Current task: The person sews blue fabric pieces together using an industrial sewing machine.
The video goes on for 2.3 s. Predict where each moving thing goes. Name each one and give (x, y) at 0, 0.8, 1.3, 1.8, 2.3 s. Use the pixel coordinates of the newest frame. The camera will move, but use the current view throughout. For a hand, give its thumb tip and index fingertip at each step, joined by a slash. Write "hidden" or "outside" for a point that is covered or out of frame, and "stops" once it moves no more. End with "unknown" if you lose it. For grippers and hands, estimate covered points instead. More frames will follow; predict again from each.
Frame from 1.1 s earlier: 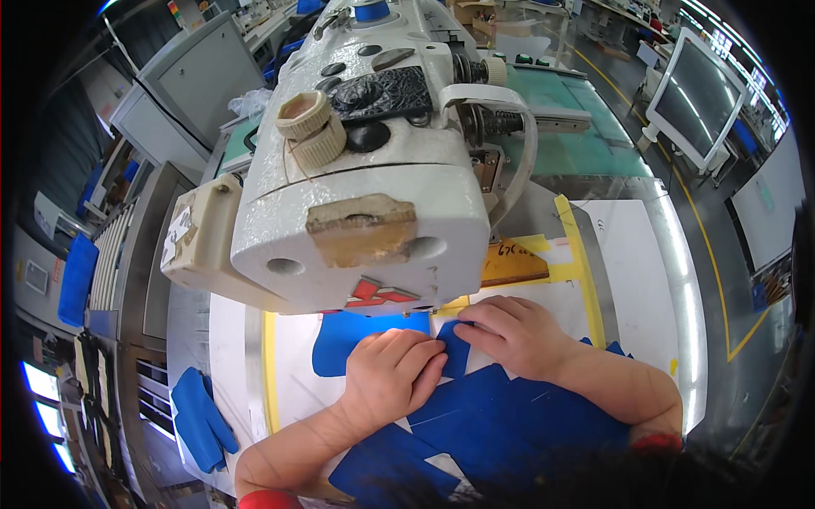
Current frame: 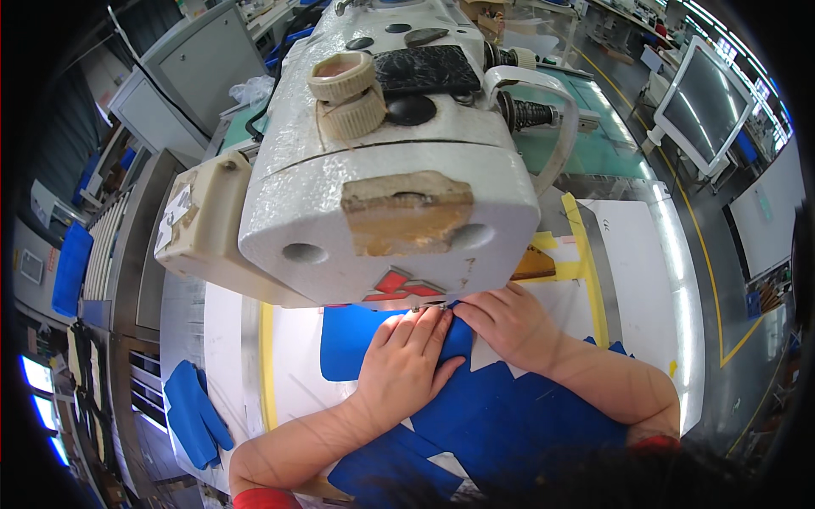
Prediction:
blue fabric piece: (379, 333) (372, 332) (355, 333) (337, 336) (318, 338)
left hand: (458, 358)/(446, 310) (441, 350)/(437, 309) (423, 352)/(418, 312) unknown
right hand: (472, 326)/(463, 308) (464, 323)/(458, 307) (447, 328)/(437, 312) (433, 342)/(422, 315) (413, 348)/(401, 318)

